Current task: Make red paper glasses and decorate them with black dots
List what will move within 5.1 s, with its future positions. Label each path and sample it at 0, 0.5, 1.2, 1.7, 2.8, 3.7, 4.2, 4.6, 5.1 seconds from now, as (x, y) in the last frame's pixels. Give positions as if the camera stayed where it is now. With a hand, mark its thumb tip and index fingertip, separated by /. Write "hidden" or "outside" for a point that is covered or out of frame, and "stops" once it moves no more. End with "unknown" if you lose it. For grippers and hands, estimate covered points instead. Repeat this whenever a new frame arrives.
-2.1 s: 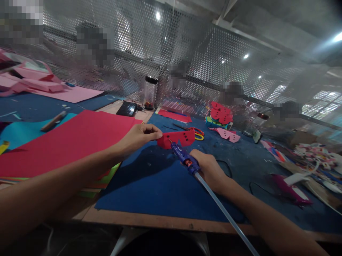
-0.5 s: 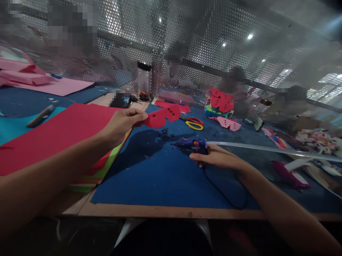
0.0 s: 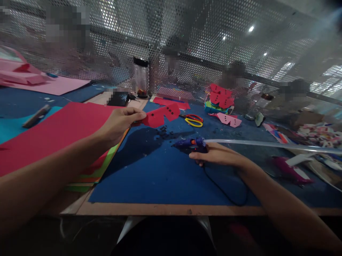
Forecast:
red paper glasses with black dots: (161, 114) (162, 114) (166, 119) (172, 127) (173, 128) (173, 127) (174, 130) (174, 130) (172, 126)
left hand: (147, 115)/(147, 116) (148, 115)/(148, 117) (151, 118)/(151, 120) (157, 124)/(157, 126) (157, 125)/(157, 126) (156, 124)/(157, 126) (159, 126)/(159, 128) (159, 126)/(158, 128) (155, 123)/(156, 126)
right hand: (192, 156)/(192, 158) (191, 157)/(194, 160) (189, 153)/(191, 155) (184, 154)/(191, 155) (184, 154)/(188, 151) stops

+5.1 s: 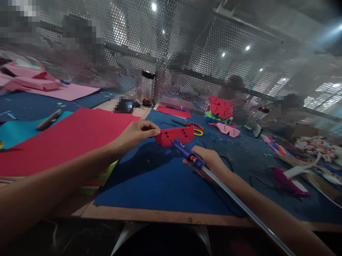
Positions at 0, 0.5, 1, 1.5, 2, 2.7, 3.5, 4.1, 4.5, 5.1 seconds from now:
red paper glasses with black dots: (175, 134) (175, 135) (175, 134) (176, 134) (176, 135) (175, 134) (164, 118) (165, 119) stops
blue hot glue gun: (190, 156) (190, 157) (189, 157) (189, 157) (190, 157) (191, 156) (194, 147) (191, 150) (191, 150) (195, 149)
left hand: (161, 131)/(161, 133) (161, 131)/(160, 133) (160, 131)/(161, 133) (160, 131)/(161, 133) (160, 131)/(161, 133) (161, 130)/(161, 133) (151, 120)/(150, 122) (152, 120)/(151, 122) stops

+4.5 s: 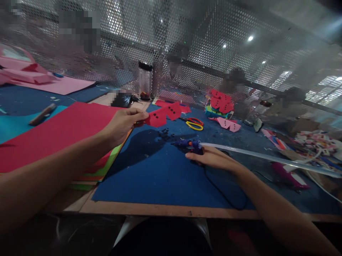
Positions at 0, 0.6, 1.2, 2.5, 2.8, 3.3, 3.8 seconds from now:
red paper glasses with black dots: (164, 114) (165, 115) (172, 124) (174, 126) stops
left hand: (150, 115)/(149, 118) (152, 116)/(150, 118) (157, 122)/(157, 124) stops

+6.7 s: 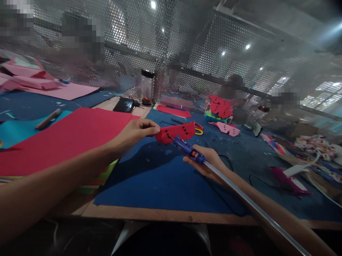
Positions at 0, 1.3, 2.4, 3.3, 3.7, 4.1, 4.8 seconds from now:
red paper glasses with black dots: (176, 132) (171, 126) (196, 134) (197, 137) (193, 140) stops
blue hot glue gun: (191, 151) (209, 151) (206, 157) stops
left hand: (161, 129)/(160, 131) (157, 126)/(156, 128) (181, 129)/(179, 130) (188, 146)/(188, 141) stops
right hand: (185, 161)/(194, 160) (209, 155)/(210, 149) (214, 144)/(214, 135) (215, 136)/(211, 140) (213, 139)/(209, 142) (212, 140)/(208, 143) (210, 141)/(207, 144)

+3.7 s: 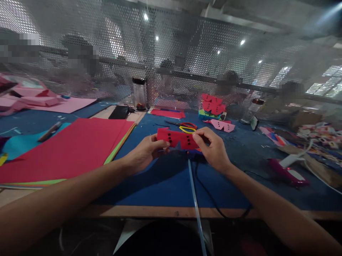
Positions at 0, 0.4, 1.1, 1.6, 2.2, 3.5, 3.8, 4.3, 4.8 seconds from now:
red paper glasses with black dots: (178, 139) (177, 140) (177, 141) (177, 141) (182, 136) (174, 142) (173, 142) (185, 122) (173, 127)
left hand: (172, 144)/(172, 139) (172, 144)/(172, 140) (172, 145)/(173, 140) (172, 145)/(174, 140) (170, 141)/(171, 137) (160, 129)/(159, 131) (158, 127)/(156, 129) (153, 122)/(154, 124) (152, 122)/(152, 124)
right hand: (196, 135)/(194, 139) (195, 136)/(193, 140) (194, 138)/(192, 141) (194, 138)/(192, 141) (198, 134)/(197, 137) (201, 134)/(193, 130) (192, 140)/(189, 139) (201, 122)/(200, 124) (184, 124)/(183, 127)

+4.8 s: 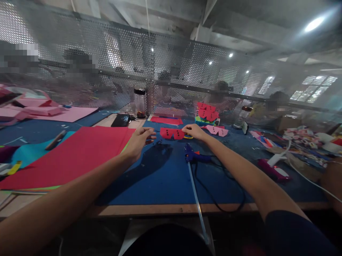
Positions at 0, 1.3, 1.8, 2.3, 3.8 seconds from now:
red paper glasses with black dots: (173, 133) (172, 134) (172, 134) (201, 117) (207, 113)
left hand: (155, 129)/(154, 131) (155, 131)/(154, 132) (156, 132)/(155, 132) (157, 132)/(155, 133) (160, 135)/(157, 135)
right hand: (183, 130)/(182, 132) (184, 129)/(183, 130) (182, 133)/(181, 134) (211, 118)/(210, 118) (214, 109)/(215, 107)

